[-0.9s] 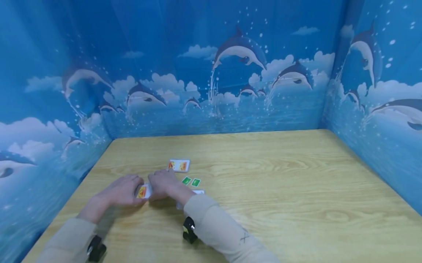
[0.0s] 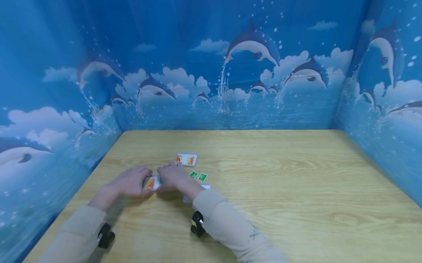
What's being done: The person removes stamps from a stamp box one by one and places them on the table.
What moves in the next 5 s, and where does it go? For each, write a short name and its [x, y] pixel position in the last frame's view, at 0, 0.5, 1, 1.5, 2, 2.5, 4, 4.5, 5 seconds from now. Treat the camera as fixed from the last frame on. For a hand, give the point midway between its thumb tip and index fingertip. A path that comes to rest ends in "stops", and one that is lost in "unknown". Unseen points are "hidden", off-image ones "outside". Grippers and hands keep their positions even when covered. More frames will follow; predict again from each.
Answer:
clear plastic box lid: [156, 182] [158, 181] [164, 173] [169, 182] [161, 202] [161, 206] stops
right hand: [156, 181] [157, 180] [169, 172] [173, 181] [164, 204] [165, 207] [162, 177] stops

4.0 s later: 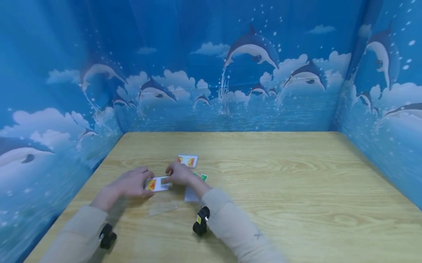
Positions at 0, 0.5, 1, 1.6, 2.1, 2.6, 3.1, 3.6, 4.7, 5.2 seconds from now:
green stamp: [164, 180] [164, 181] [165, 180] [165, 180] [166, 170] [166, 172] [167, 171] [168, 173] hidden hidden
right hand: [163, 177] [163, 181] [164, 180] [166, 178] [169, 168] [171, 171] [171, 172] [171, 169] [153, 184] [153, 184]

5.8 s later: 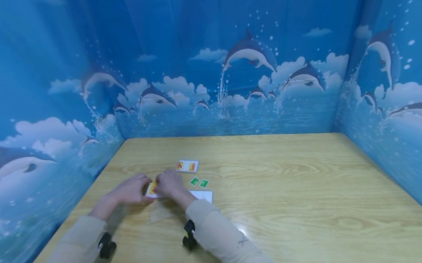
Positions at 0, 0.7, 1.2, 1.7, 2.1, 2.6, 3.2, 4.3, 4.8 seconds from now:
orange and yellow stamp: [154, 188] [155, 181] [159, 175] [159, 177] stops
left hand: [152, 191] [152, 193] [152, 193] [152, 193] [152, 192] [152, 193] [151, 185] [159, 212] [161, 211]
right hand: [155, 187] [160, 180] [164, 174] [163, 176] [162, 178] [164, 175] [170, 172] [172, 203] [174, 209]

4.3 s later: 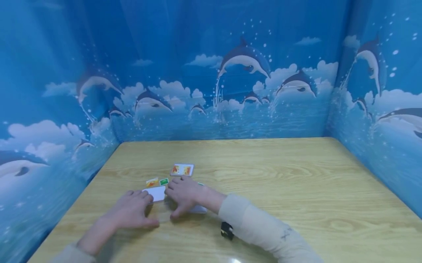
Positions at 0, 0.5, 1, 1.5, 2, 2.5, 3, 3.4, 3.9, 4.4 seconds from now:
clear plastic box lid: [160, 218] [160, 218] [160, 218] [160, 214] [160, 204] [156, 195] [152, 194] stops
left hand: [154, 215] [156, 214] [157, 216] [158, 215] [158, 203] [153, 195] [150, 194] [147, 197] stops
right hand: [167, 206] [169, 212] [166, 214] [166, 213] [167, 201] [162, 194] [157, 193] stops

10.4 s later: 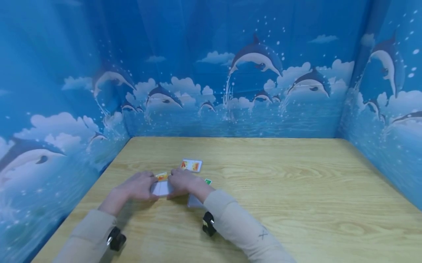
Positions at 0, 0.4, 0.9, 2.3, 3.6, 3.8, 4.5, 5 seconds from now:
left hand: [157, 191] [160, 180] [169, 166] [187, 164] [190, 168] stops
right hand: [168, 190] [170, 179] [189, 163] [198, 166] [196, 169] [196, 169] [196, 168] [196, 166]

